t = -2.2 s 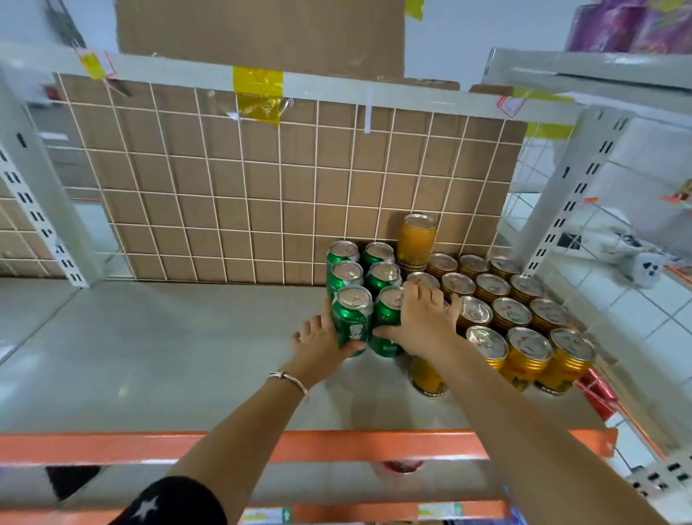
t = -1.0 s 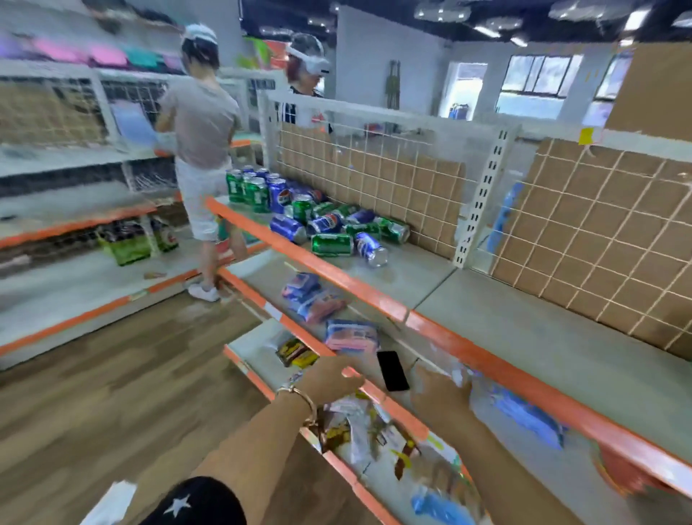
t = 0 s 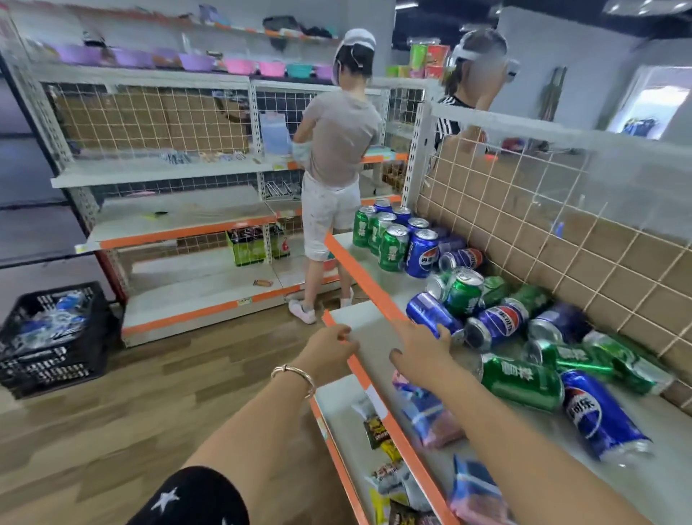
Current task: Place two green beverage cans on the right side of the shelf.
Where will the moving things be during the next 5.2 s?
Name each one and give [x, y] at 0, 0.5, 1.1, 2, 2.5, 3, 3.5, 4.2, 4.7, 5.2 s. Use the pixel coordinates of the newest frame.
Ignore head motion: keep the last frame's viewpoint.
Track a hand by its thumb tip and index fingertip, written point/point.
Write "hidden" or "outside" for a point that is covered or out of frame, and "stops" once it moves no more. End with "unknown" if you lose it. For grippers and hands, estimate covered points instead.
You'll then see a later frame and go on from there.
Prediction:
green soda can: [382, 233] [382, 233] [392, 231] [383, 247] [382, 245] [447, 346] outside hidden hidden hidden
green soda can: [394, 248] [394, 248] [391, 250] [396, 259] [398, 254] [478, 382] hidden hidden hidden hidden
left hand: [356, 346]/[354, 336] [363, 234]/[369, 219] [384, 234]/[386, 215] [379, 257]/[388, 239] [382, 255]/[389, 242] [451, 364]/[456, 350] outside unknown
right hand: [396, 348]/[391, 324] [387, 244]/[400, 229] [377, 235]/[401, 232] [383, 260]/[409, 232] [385, 241]/[411, 242] [470, 335]/[507, 354] unknown

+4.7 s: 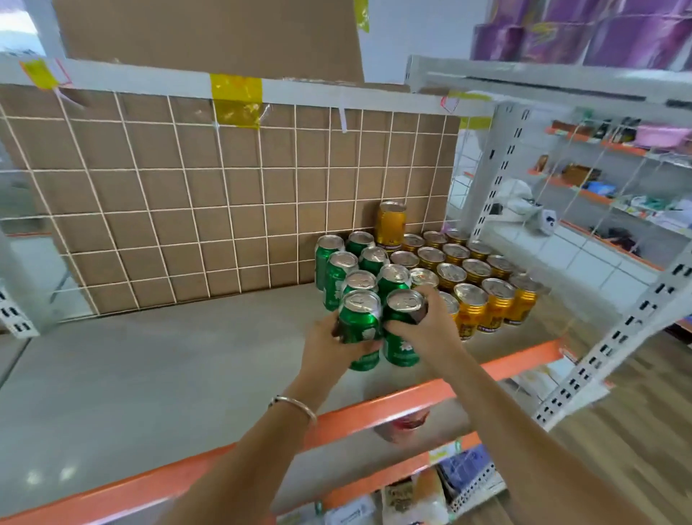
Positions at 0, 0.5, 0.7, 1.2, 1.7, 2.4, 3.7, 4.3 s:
left hand: [379, 350]/[365, 320] [389, 347]/[364, 321] [394, 347]/[361, 310] [391, 351]/[363, 309] [400, 349]/[350, 310] outside outside outside
right hand: [381, 326]/[410, 291] [391, 319]/[409, 278] [394, 318]/[406, 276] [393, 316]/[406, 277] [396, 323]/[413, 274] outside/[226, 502] outside unknown

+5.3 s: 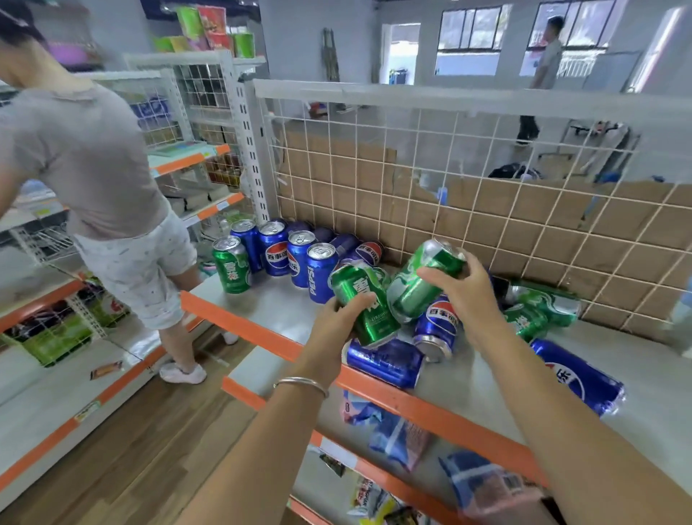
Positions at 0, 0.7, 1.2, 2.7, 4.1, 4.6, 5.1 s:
green soda can: [364, 304] outside hidden outside outside stops
green soda can: [425, 280] outside hidden outside outside stops
left hand: [374, 299]/[371, 296] outside unknown
right hand: [415, 275]/[433, 255] outside unknown

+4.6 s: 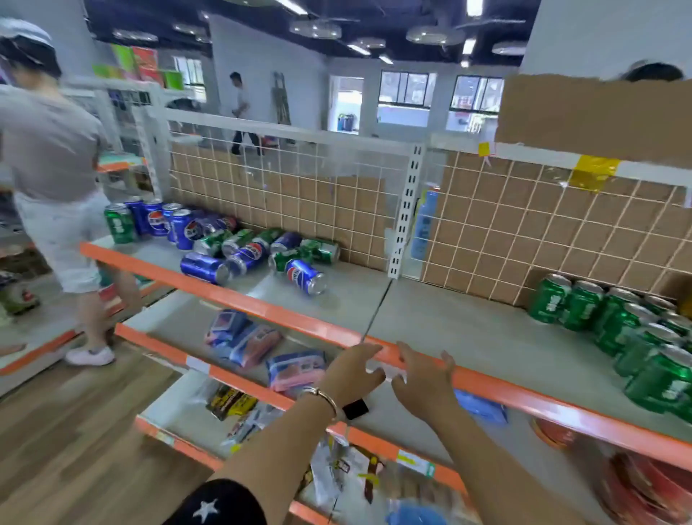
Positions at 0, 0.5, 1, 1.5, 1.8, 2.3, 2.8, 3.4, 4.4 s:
green soda can: [120, 223] [120, 223] [120, 223] [120, 223] [116, 224] [125, 229] [127, 235] [186, 236] [385, 353]
green soda can: [212, 242] [212, 242] [212, 242] [212, 242] [212, 242] [191, 246] [188, 241] [180, 228] [405, 384]
left hand: [380, 368]/[379, 344] [158, 337]/[163, 329] [81, 300]/[83, 282] [99, 244]/[94, 237] [109, 230]/[101, 220] [124, 223]/[111, 218] [122, 231]/[110, 223] [164, 224]/[174, 233] [390, 369]/[391, 354]
right hand: [397, 367]/[398, 335] [189, 337]/[196, 317] [116, 302]/[122, 282] [176, 241]/[193, 237] [186, 242]/[206, 251] [172, 241]/[196, 249] [182, 233]/[193, 238] [178, 221]/[184, 224] [414, 374]/[426, 374]

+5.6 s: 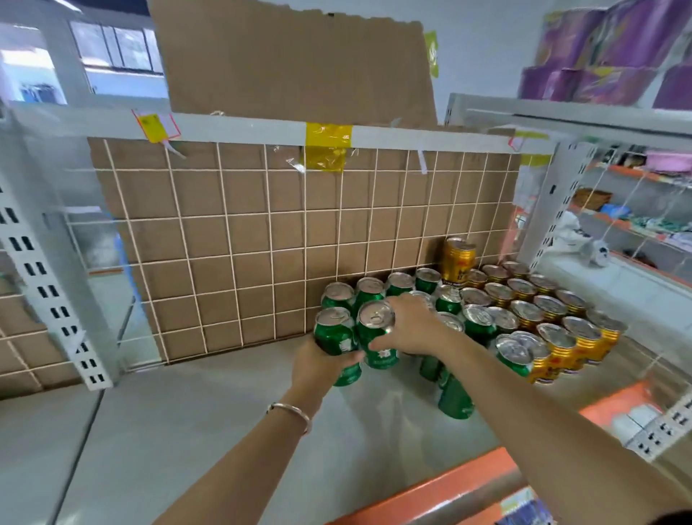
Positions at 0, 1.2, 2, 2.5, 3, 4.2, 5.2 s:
green soda can: [337, 344] [350, 331] stops
green soda can: [377, 333] [382, 330] [385, 318] stops
left hand: [364, 358]/[339, 337] [341, 386]/[329, 347] outside/[233, 520] outside outside outside outside
right hand: [365, 348]/[379, 310] [400, 330]/[384, 288] outside outside outside outside outside

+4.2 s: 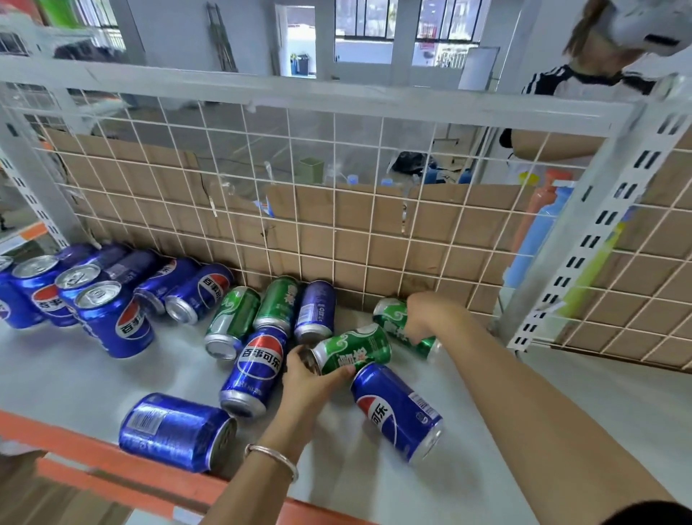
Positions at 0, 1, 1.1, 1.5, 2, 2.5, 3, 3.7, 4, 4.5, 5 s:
green soda can: [348, 351] [391, 325] [424, 329] outside outside outside outside outside outside outside hidden
green soda can: [404, 326] [490, 361] [522, 376] outside outside outside outside outside outside outside hidden
left hand: [358, 371]/[314, 347] [394, 333]/[368, 306] [423, 336]/[399, 304] [687, 442]/[657, 416] outside outside outside outside outside outside outside
right hand: [416, 335]/[419, 324] [473, 390]/[486, 388] [503, 394]/[507, 390] outside outside outside outside outside outside outside outside/[438, 513]

